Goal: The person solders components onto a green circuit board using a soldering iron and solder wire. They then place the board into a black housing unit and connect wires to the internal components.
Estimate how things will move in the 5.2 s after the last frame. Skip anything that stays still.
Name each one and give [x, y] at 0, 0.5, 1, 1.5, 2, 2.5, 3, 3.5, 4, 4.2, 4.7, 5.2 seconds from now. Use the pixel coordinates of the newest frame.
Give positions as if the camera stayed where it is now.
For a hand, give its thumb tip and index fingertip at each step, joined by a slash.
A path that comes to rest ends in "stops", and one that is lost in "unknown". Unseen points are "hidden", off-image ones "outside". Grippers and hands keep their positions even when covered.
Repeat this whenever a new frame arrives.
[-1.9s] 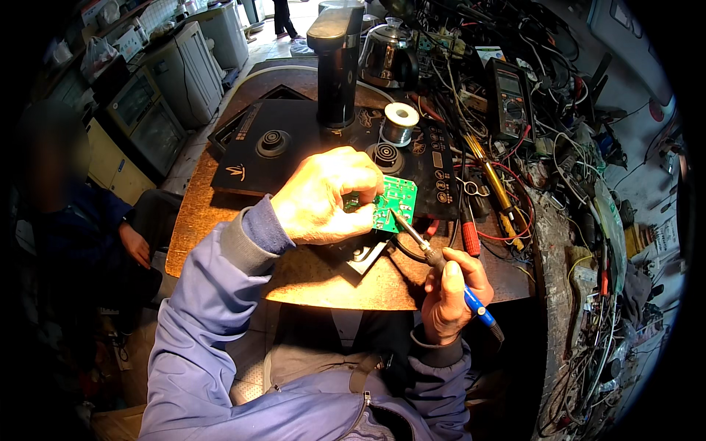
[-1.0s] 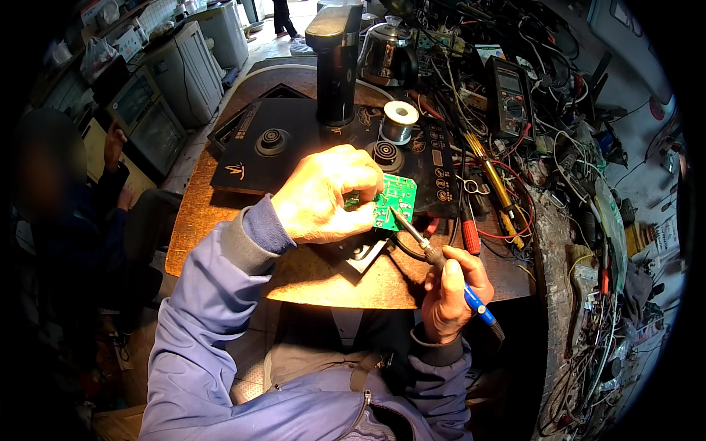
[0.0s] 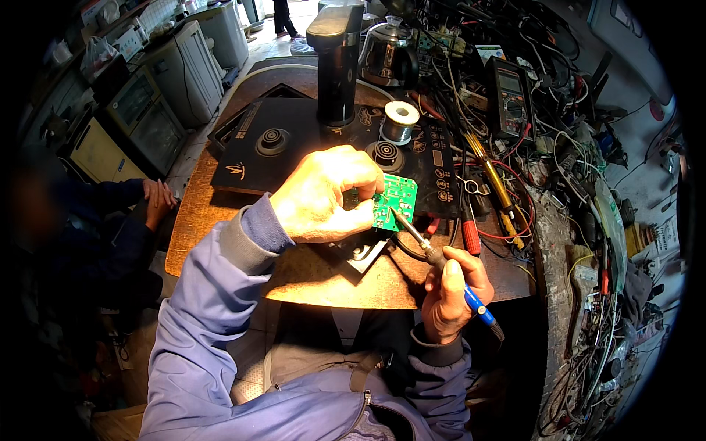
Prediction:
blue-handled soldering iron: [447, 270] [461, 261] [462, 262] [457, 266] [452, 274] [445, 274] stops
left hand: [367, 210]/[355, 198] [367, 208]/[356, 200] [364, 209]/[357, 199] [379, 200]/[379, 192] [374, 198]/[375, 191] [373, 198]/[373, 191] [379, 201]/[375, 192] stops
right hand: [449, 263]/[446, 247] [465, 264]/[466, 240] [465, 263]/[468, 239] [458, 263]/[460, 241] [451, 264]/[452, 248] [442, 262]/[448, 257] [442, 261]/[447, 257] [436, 264]/[444, 258] [436, 263]/[444, 258] stops

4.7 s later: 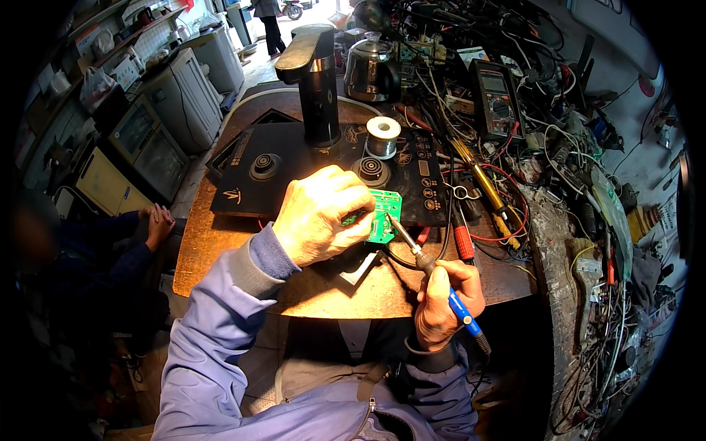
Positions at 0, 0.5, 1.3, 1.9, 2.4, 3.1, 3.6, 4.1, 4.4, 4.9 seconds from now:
right hand: [431, 270]/[437, 265] [434, 269]/[440, 263] [437, 268]/[441, 263] stops

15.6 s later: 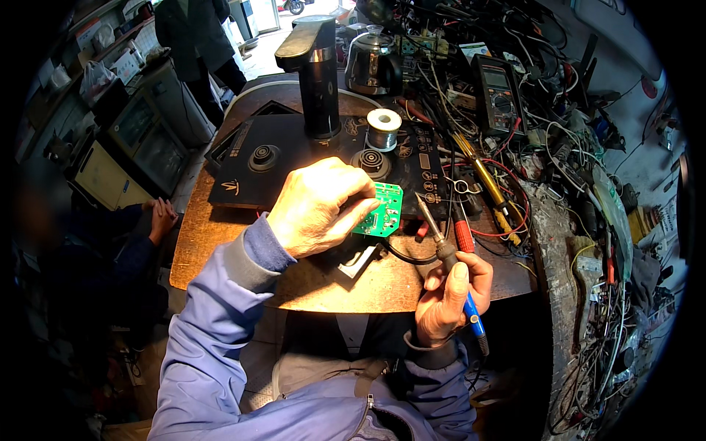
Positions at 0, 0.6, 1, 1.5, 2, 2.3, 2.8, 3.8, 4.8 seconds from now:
blue-handled soldering iron: [455, 271] [449, 279] [449, 279] [447, 278] [448, 279] [445, 278] [443, 277] stops
right hand: [458, 265]/[461, 253] [455, 269]/[454, 263] [454, 270]/[454, 263] [449, 271]/[450, 263] [450, 270]/[450, 263] [446, 269]/[447, 263] [448, 268]/[450, 263] [437, 268]/[442, 264] [433, 267]/[438, 263]

